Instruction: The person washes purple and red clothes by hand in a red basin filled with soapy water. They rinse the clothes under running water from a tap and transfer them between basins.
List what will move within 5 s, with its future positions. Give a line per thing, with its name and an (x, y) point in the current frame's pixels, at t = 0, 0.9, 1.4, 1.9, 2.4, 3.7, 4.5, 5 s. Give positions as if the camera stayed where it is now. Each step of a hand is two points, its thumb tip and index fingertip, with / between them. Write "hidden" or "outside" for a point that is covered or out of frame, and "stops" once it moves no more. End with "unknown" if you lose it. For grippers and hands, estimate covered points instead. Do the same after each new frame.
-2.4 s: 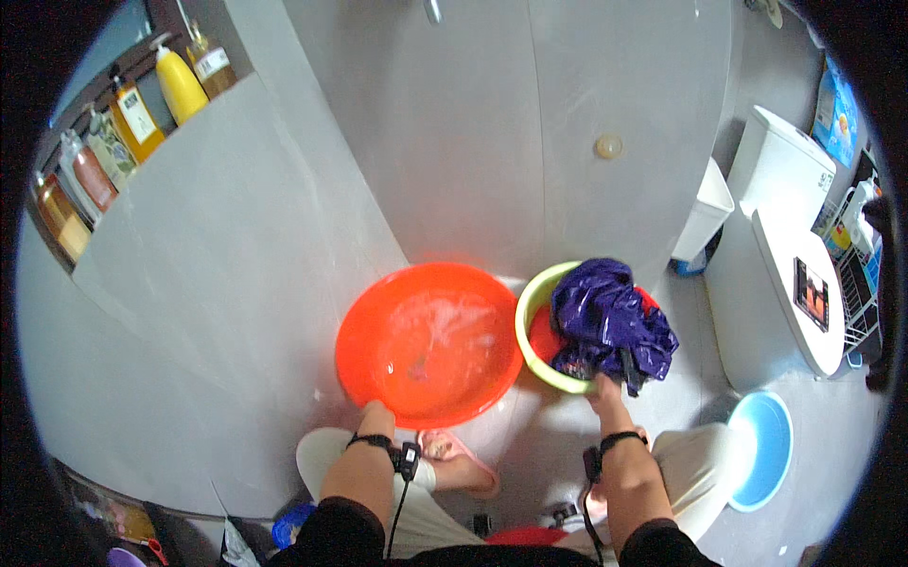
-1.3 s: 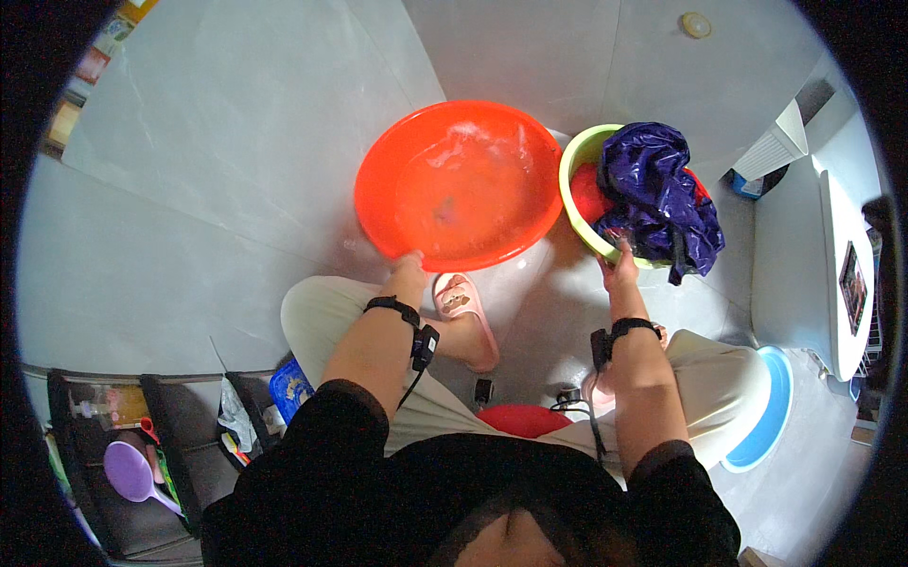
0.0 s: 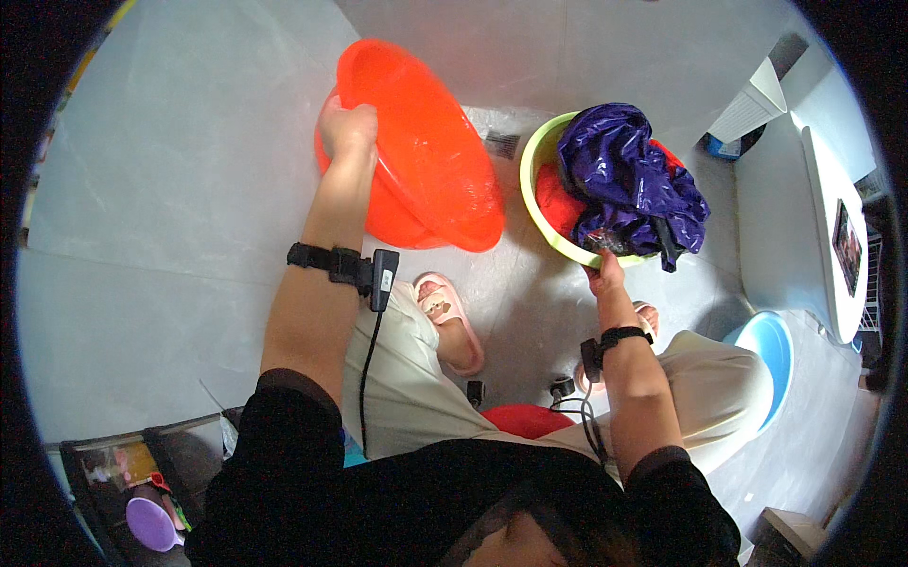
large red plastic basin: (411, 149) (385, 110) (370, 115) (308, 95) (436, 133) (494, 180) stops
lime green plastic basin: (599, 191) (537, 182) (526, 169) (529, 181) (636, 226) (651, 246) stops
shiny purple garment: (629, 181) (558, 152) (550, 144) (547, 152) (648, 184) (684, 225) (683, 233) (681, 233)
red garment: (556, 198) (505, 202) (498, 193) (502, 207) (611, 241) (612, 250) stops
left hand: (368, 110)/(356, 91) (337, 110)/(328, 96) (299, 121)/(286, 96) (238, 135)/(227, 119) (362, 139)/(344, 123) unknown
right hand: (602, 245)/(597, 248) (566, 225)/(562, 228) (554, 210)/(551, 212) (569, 216)/(570, 216) (683, 250)/(680, 250) (653, 296)/(643, 304) stops

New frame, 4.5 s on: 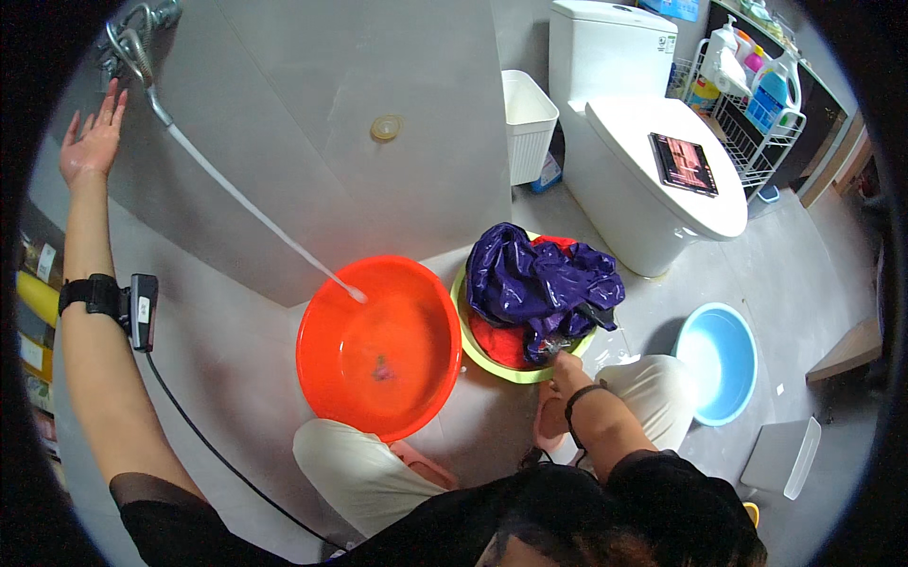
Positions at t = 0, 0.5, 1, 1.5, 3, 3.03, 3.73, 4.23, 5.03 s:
lime green plastic basin: (525, 315) (527, 316) (522, 314) (540, 327) (322, 416) (323, 415) (305, 425) (304, 407) (294, 360)
shiny purple garment: (542, 286) (542, 284) (548, 262) (579, 258) (404, 393) stops
red garment: (498, 340) (499, 337) (507, 325) (545, 326) (413, 321) (413, 321) (379, 367) (370, 377) (394, 372)
left hand: (85, 118)/(90, 115) (93, 120)/(109, 104) (377, 394)/(376, 384) (445, 383)/(429, 366) (463, 379)/(466, 377) (465, 378)/(467, 376) (468, 371)/(470, 374) (400, 350)/(400, 338) (422, 381)/(369, 383)
right hand: (555, 353)/(552, 363) (554, 347)/(555, 358) (567, 334)/(562, 336) (605, 314)/(599, 312) (382, 263)/(406, 260) (378, 262)/(402, 257) (350, 277)/(358, 265) (447, 188)/(469, 184) (396, 240)/(409, 240)

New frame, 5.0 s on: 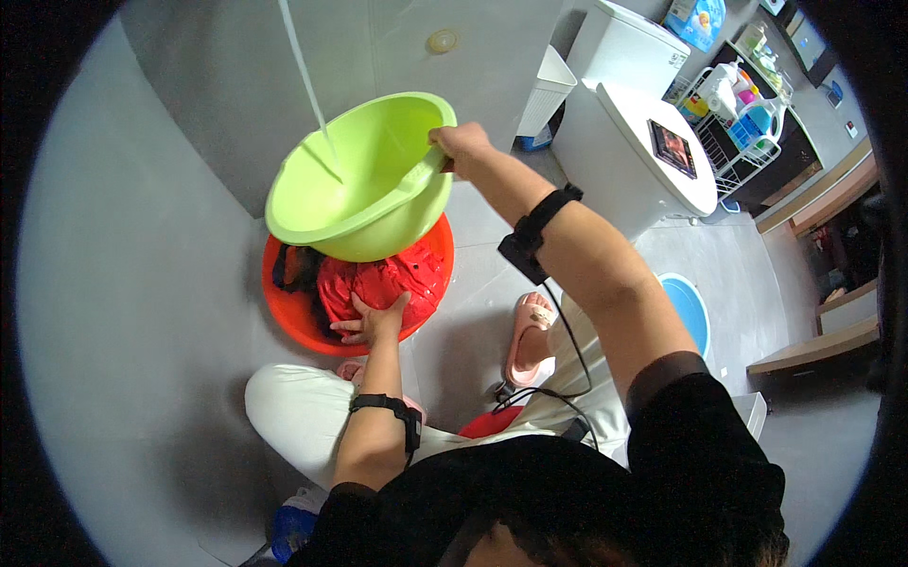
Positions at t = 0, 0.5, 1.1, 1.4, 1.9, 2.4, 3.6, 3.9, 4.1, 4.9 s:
lime green plastic basin: (363, 176) (359, 169) (402, 146) (473, 160) (441, 185) (483, 167) (524, 229) stops
red garment: (377, 283) (347, 279) (324, 283) (318, 281) (317, 284) (316, 282) (317, 269) (312, 267) (314, 280) (325, 298)
left hand: (406, 296)/(344, 296) (301, 282)/(287, 274) (340, 312)/(310, 299) (359, 282)/(329, 260) (380, 260)/(351, 241) (373, 261)/(343, 241) (351, 254)/(327, 239) (355, 262)/(331, 245) (351, 267)/(329, 249) (355, 262)/(336, 245)
right hand: (428, 136)/(436, 141) (439, 155)/(441, 161) (489, 152)/(489, 159) (544, 145)/(557, 148) (455, 163)/(466, 148) (519, 154)/(532, 141) (505, 204)/(528, 181) (371, 236)/(376, 201) (360, 254)/(367, 255) (372, 290)/(379, 268)

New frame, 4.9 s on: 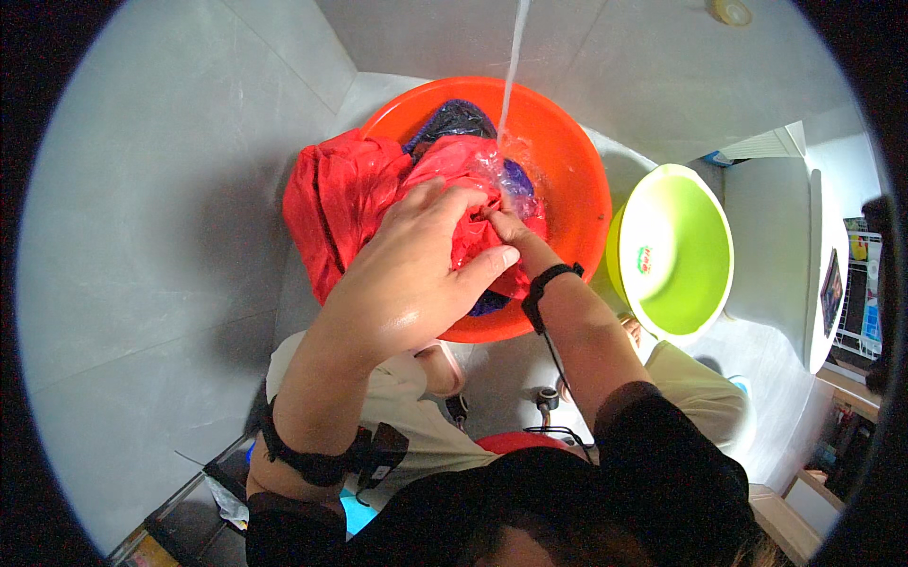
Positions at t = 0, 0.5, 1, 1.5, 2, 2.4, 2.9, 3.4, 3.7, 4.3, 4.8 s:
red garment: (411, 206) (406, 206) (435, 224) stops
left hand: (503, 255)/(477, 198) (527, 219)/(496, 175) (552, 182)/(511, 140) (556, 206)/(526, 162) (559, 219)/(530, 169) (573, 228)/(543, 180) (559, 199)/(519, 152) (556, 196)/(514, 147) (560, 198)/(519, 150) (560, 201)/(517, 154) (560, 202)/(517, 145)
right hand: (471, 214)/(490, 188) (484, 213)/(494, 194) (526, 322)/(533, 290) (515, 329)/(522, 288) stops

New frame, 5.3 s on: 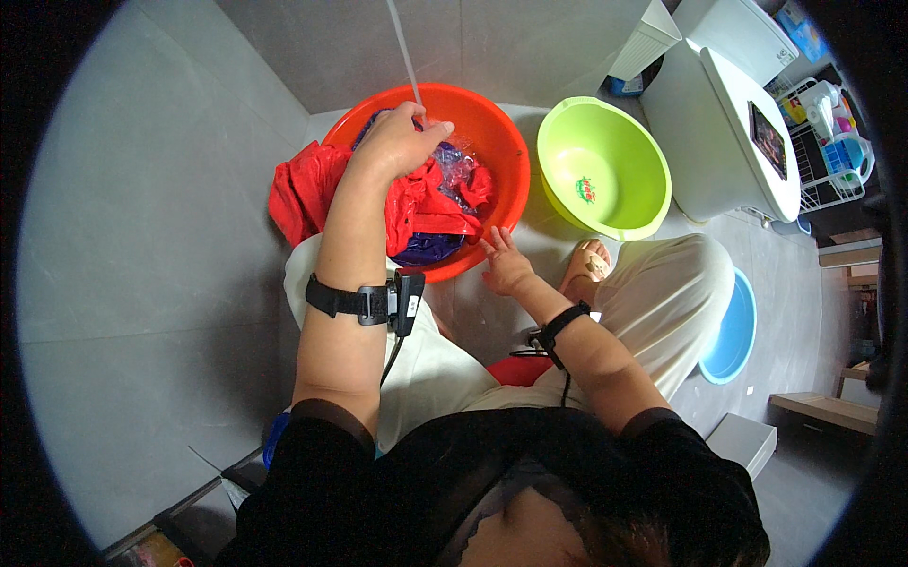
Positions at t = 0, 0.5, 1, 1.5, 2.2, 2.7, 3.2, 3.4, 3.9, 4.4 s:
left hand: (447, 127)/(416, 113) (446, 126)/(416, 117) (443, 126)/(416, 115) (440, 128)/(413, 114) (442, 126)/(412, 113) (442, 125)/(414, 114) (440, 127)/(410, 117) (438, 128)/(407, 116) (432, 136)/(406, 120) (437, 143)/(410, 129)
right hand: (486, 278)/(483, 241) (486, 278)/(482, 241) (485, 279)/(482, 242) (482, 277)/(481, 241) (486, 279)/(482, 241) (485, 278)/(482, 241) (485, 278)/(482, 241) (483, 278)/(483, 242) (476, 278)/(471, 244) (466, 283)/(462, 250)

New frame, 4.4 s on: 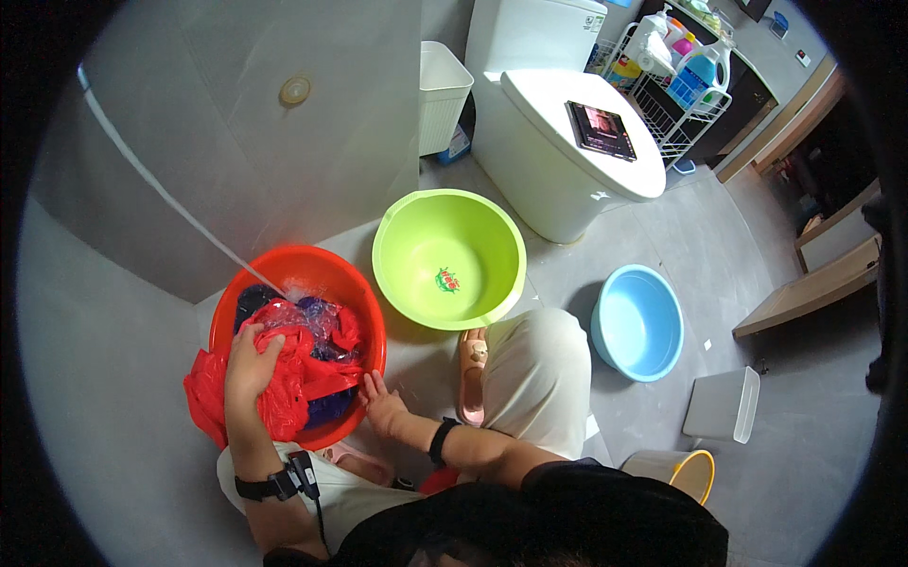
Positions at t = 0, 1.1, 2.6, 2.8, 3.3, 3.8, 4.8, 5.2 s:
left hand: (278, 337)/(257, 327) (292, 321)/(272, 313) (270, 344)/(249, 332) (266, 346)/(245, 334) (255, 344)/(234, 333) stops
right hand: (374, 418)/(360, 390) (379, 425)/(358, 401) (382, 421)/(364, 395) (386, 415)/(363, 395) (390, 415)/(371, 387) (391, 412)/(372, 384) stops

